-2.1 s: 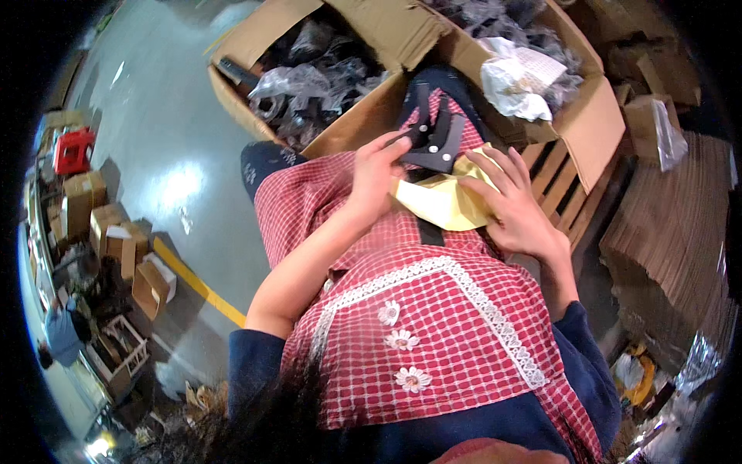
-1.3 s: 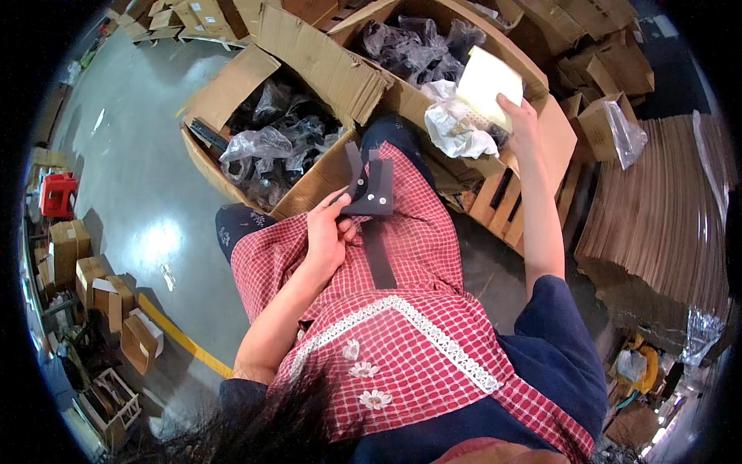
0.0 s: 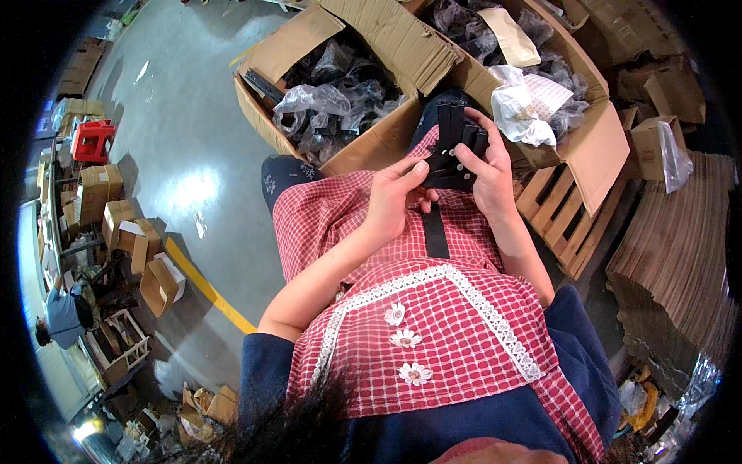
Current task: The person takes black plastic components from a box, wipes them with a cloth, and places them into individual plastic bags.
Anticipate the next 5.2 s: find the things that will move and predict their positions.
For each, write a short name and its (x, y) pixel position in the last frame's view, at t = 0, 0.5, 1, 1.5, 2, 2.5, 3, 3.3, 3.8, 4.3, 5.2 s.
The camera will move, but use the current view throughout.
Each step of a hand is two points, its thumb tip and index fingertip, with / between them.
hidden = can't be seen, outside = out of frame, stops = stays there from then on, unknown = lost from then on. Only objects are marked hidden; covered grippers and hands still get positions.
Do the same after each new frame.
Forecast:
black plastic brackets: (453, 154) (453, 159) (469, 162) (503, 169) (438, 198) (437, 194) (452, 170) (440, 176) (432, 172) (441, 205) (428, 169)
left hand: (422, 164)/(432, 161) (439, 174)/(428, 171) (437, 165)/(443, 171) (402, 143)/(433, 157) (419, 152)/(457, 163) (417, 159)/(448, 162) (394, 148)/(421, 140) (395, 151)/(418, 139) (404, 157)/(423, 150) (422, 164)/(442, 171) (397, 152)/(427, 156)
right hand: (458, 148)/(467, 113) (453, 148)/(472, 120) (475, 146)/(495, 120) (528, 132)/(518, 100) (457, 177)/(438, 147) (469, 186)/(446, 150) (494, 157)/(486, 145) (480, 165)/(470, 158) (476, 163)/(458, 156) (473, 190)/(461, 176) (490, 139)/(484, 130)

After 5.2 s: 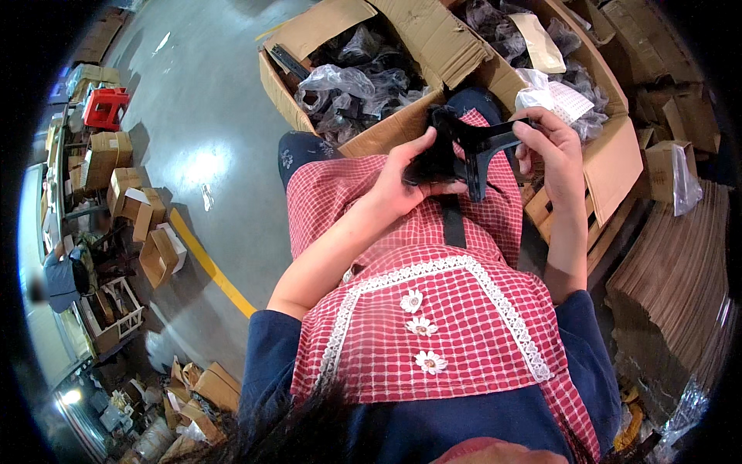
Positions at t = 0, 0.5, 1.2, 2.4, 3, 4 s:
black plastic brackets: (454, 151) (444, 144) (427, 146) (435, 154) (423, 163) (456, 183)
left hand: (425, 131)/(452, 139) (408, 120)/(435, 123) (395, 123)/(434, 130) (420, 132)/(441, 133) (413, 132)/(446, 148) (436, 135)/(466, 149)
right hand: (519, 127)/(512, 119) (520, 152)/(505, 139) (479, 172)/(463, 164) (532, 141)/(521, 128) (456, 201)/(456, 171) (483, 150)/(487, 123)

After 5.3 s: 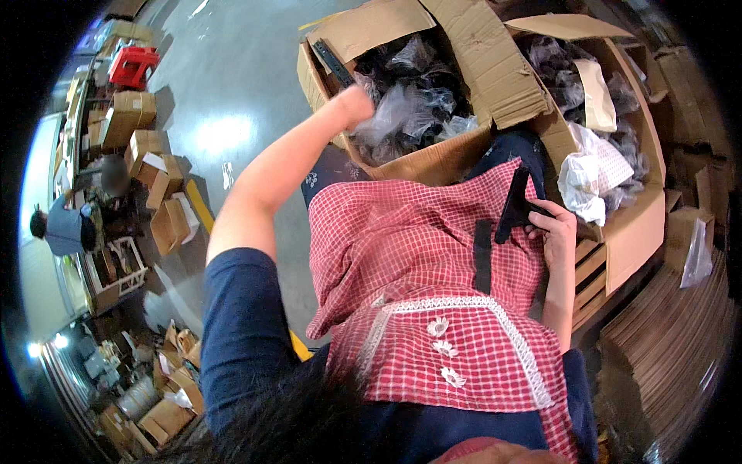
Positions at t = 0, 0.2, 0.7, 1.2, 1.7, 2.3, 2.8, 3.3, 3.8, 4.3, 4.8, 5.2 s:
black plastic brackets: (515, 206) (519, 209) (472, 189) (454, 193) (445, 185) (471, 140) (469, 131) (480, 153) (465, 160) (439, 156) (467, 174) (564, 176)
clear plastic bag: (388, 116) (378, 145) (380, 141) (380, 139) (423, 141) (464, 119) (461, 122) (491, 147) (479, 167) (437, 151) (470, 166) (567, 153)
left hand: (347, 121)/(350, 115) (336, 129)/(339, 122) (398, 157)/(391, 153) (404, 157)/(388, 152) (406, 154)/(402, 148) (451, 166)/(441, 161) (472, 184)/(470, 182) (443, 133)/(453, 131) (441, 141)/(452, 139) (422, 141)/(440, 139) (442, 158)/(457, 151) (468, 162)/(472, 155)
right hand: (534, 216)/(530, 202) (537, 218)/(534, 203) (495, 193)/(496, 184) (479, 189)/(477, 165) (471, 180)/(473, 152) (498, 150)/(501, 141) (497, 145)/(499, 139) (497, 162)/(490, 141) (487, 171)/(484, 152) (520, 160)/(540, 126) (476, 178)/(483, 156) (582, 163)/(586, 160)

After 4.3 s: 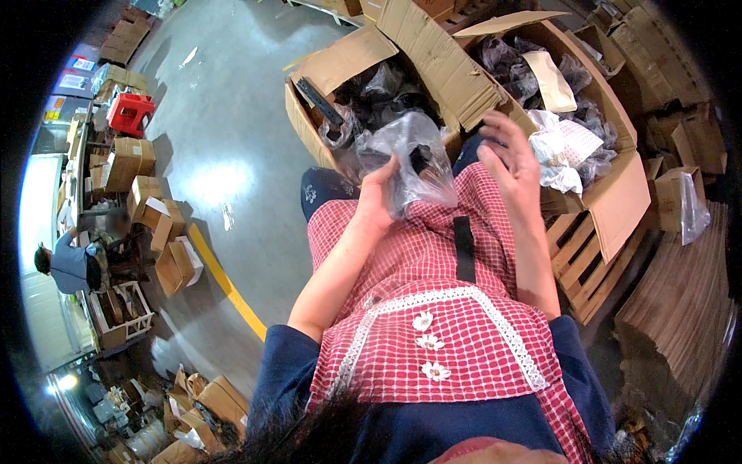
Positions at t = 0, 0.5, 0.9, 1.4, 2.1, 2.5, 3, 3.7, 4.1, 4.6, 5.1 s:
black plastic brackets: (412, 168) (439, 179) (531, 161) (532, 80) (536, 71) (532, 100) (504, 117) hidden hidden hidden hidden
pale yellow backing sheet: (551, 81) (551, 81) (551, 81) (551, 81) (551, 81) (551, 81) (551, 81) (551, 81) (545, 84) (630, 148) (565, 266)
clear plastic bag: (408, 162) (438, 171) (522, 140) (527, 67) (540, 71) (535, 92) (509, 108) hidden hidden hidden hidden
left hand: (393, 156)/(411, 153) (414, 169)/(428, 162) (438, 168)/(442, 162) (469, 141)/(474, 141) (523, 78)/(524, 61) (511, 103)/(511, 99) (491, 105)/(491, 108) (589, 97)/(575, 53) (540, 89)/(527, 58) (558, 116)/(518, 74) (426, 159)/(422, 147)
right hand: (479, 151)/(492, 116) (444, 178)/(449, 158) (546, 145)/(549, 141) (544, 76)/(546, 65) (558, 60)/(549, 67) (550, 92)/(554, 98) (503, 130)/(506, 128) (577, 105)/(589, 96) (563, 99)/(570, 92) (634, 182)/(637, 175) (563, 268)/(564, 268)

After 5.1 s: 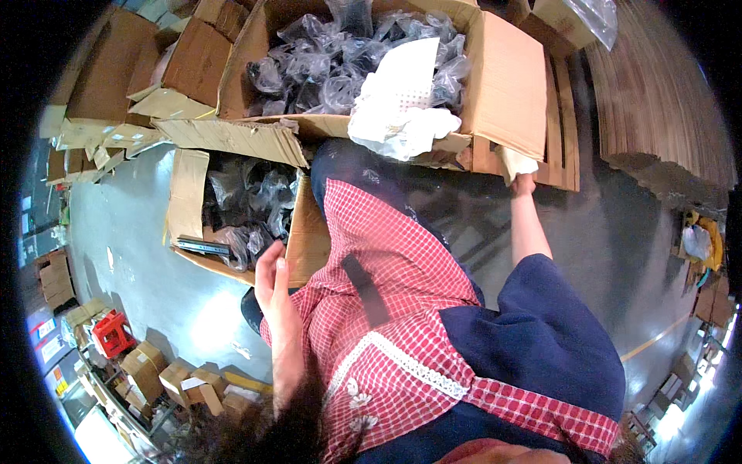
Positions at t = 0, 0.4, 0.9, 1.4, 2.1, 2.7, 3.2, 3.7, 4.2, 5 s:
pale yellow backing sheet: (518, 164) (476, 154) stops
white sticker sheet with yellow back: (406, 77) (406, 77) (406, 77) (419, 63) (278, 253) (285, 288) (292, 290) (295, 294) (297, 287) (297, 281)
left hand: (281, 261)/(276, 246) (301, 278)/(294, 260) (293, 277)/(292, 272) (286, 282)/(264, 275) (275, 261)/(262, 240) (262, 311)/(239, 259) (263, 303)/(243, 262) (265, 303)/(253, 263) (266, 302)/(257, 262) (253, 295)/(256, 252)
right hand: (519, 165)/(521, 162) (471, 187)/(474, 180) (438, 79)/(432, 73) (431, 55)/(443, 37) (314, 274)/(246, 212) (288, 284)/(265, 214) (277, 270)/(271, 209) (274, 269)/(274, 213) (277, 252)/(283, 203) (299, 259)/(295, 239)

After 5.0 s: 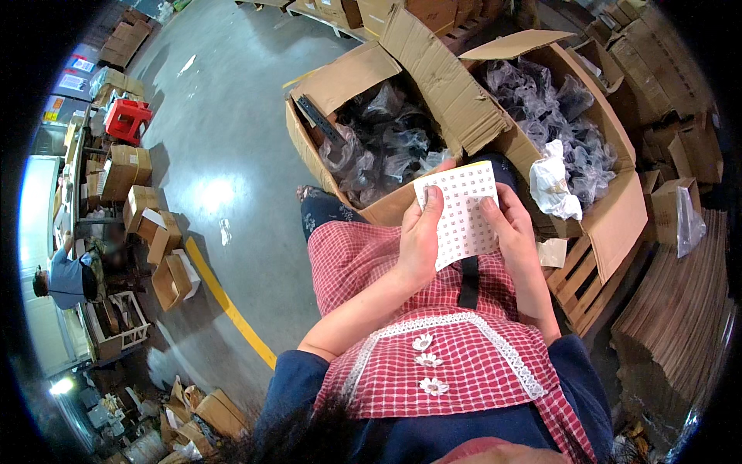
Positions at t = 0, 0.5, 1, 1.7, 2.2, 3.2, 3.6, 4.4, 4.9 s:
white sticker sheet with yellow back: (459, 213) (471, 221) (465, 244) (461, 253) (464, 240) (469, 238) (591, 194) (600, 176) (600, 176)
left hand: (432, 187)/(450, 165) (404, 176)/(411, 167) (458, 202)/(454, 175) (457, 212)/(453, 210) (447, 203)/(445, 202) (436, 196)/(443, 199) (340, 189)/(346, 192) (378, 202)/(374, 191) (395, 214)/(388, 214)
right hand: (483, 201)/(478, 188) (488, 209)/(490, 197) (469, 228)/(472, 213) (469, 223)/(468, 217) (497, 212)/(500, 208) (493, 211)/(499, 205) (608, 183)/(610, 182) (473, 154)/(465, 145) (404, 183)/(409, 162)

